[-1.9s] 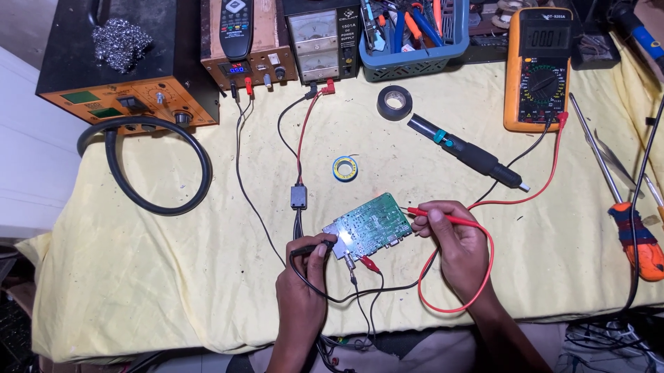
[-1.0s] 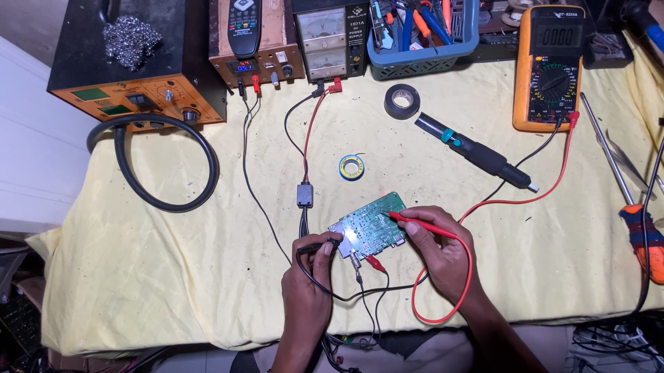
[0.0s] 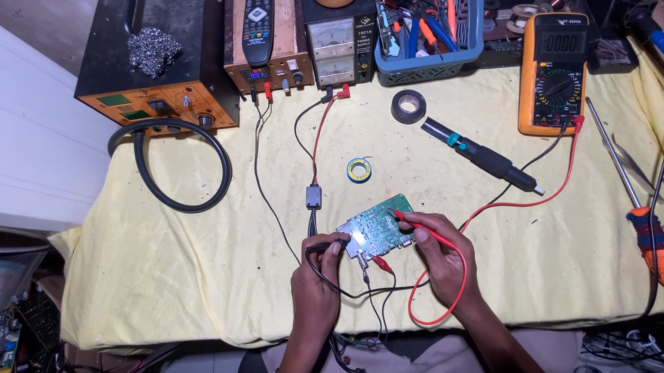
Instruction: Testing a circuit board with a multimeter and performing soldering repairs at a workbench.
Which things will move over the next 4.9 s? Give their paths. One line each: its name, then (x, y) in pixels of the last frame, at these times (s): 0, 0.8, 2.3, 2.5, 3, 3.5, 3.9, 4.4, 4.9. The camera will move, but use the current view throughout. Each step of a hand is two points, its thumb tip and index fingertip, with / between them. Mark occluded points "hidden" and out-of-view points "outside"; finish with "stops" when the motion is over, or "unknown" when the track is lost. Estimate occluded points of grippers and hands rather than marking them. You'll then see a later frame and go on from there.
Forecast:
right hand: (419, 229)/(403, 216) (406, 235)/(393, 224) (408, 250)/(401, 254) stops

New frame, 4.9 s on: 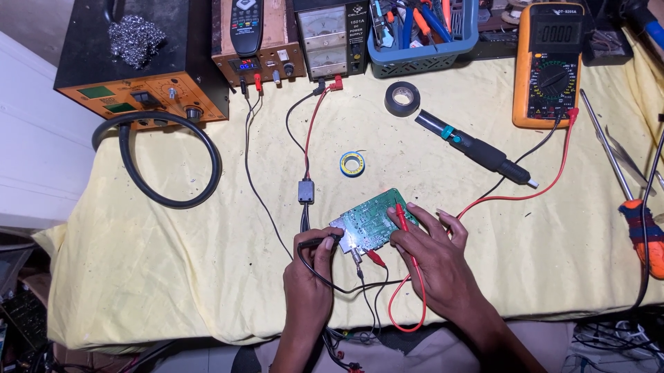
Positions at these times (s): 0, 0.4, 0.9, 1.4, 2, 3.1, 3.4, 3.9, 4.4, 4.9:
red multimeter probe: (406, 230) (420, 224) (417, 217) (412, 222) stops
right hand: (402, 246)/(392, 249) (413, 241)/(397, 220) (410, 210)/(398, 223) (405, 212)/(394, 234) (400, 211)/(394, 231) stops

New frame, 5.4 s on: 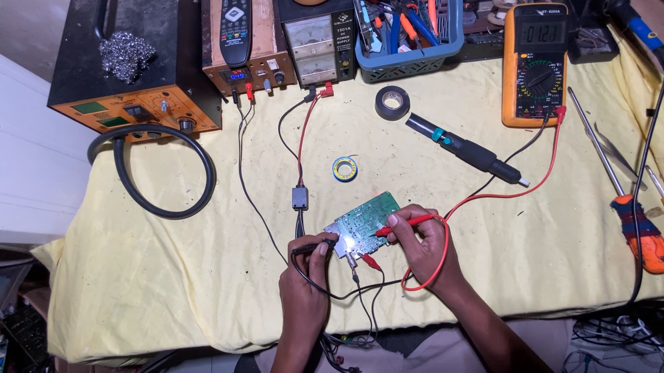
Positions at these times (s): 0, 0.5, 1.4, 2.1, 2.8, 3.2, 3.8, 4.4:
red multimeter probe: (403, 225) (408, 219) (407, 215) (408, 214) (409, 217) (408, 218) (409, 218) (417, 228)
right hand: (392, 217)/(386, 232) (403, 210)/(393, 224) (399, 207)/(391, 221) (398, 207)/(393, 220) (397, 209)/(390, 222) (397, 209)/(390, 224) (399, 211)/(392, 221) (410, 217)/(401, 236)

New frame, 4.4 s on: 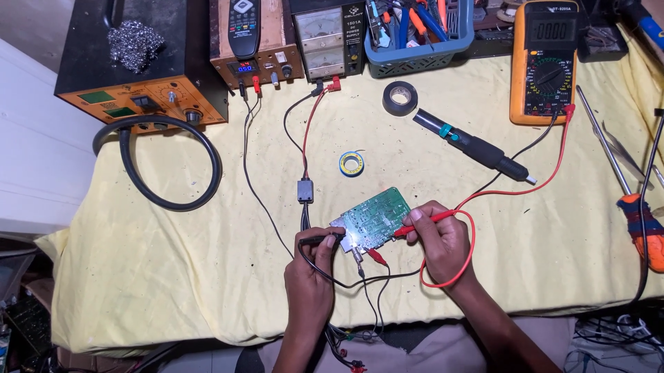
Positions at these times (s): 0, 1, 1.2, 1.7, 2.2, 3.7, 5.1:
red multimeter probe: (423, 223) (420, 221) (422, 222) (418, 224) (416, 224) (417, 222) (409, 223)
right hand: (417, 211)/(407, 231) (411, 210)/(404, 228) (415, 212)/(404, 228) (411, 214)/(403, 238) (409, 214)/(404, 232) (411, 212)/(402, 233) (401, 216)/(396, 232)

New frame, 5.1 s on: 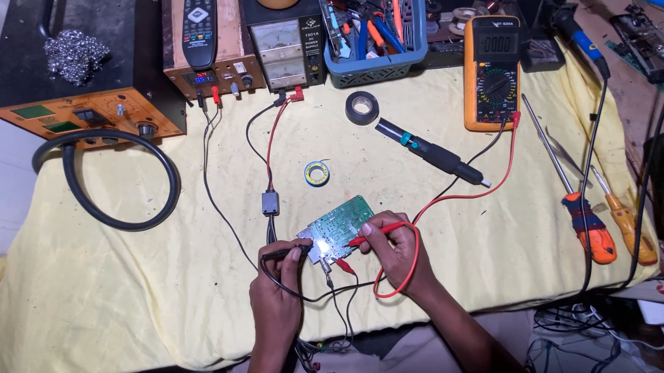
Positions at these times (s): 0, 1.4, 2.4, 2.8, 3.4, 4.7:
red multimeter probe: (375, 233) (415, 226) (417, 227) (416, 228) stops
right hand: (366, 227)/(362, 242) (407, 220)/(396, 219) (407, 221)/(397, 221) (407, 221)/(397, 223) (408, 222)/(399, 226) (402, 224)/(392, 231)

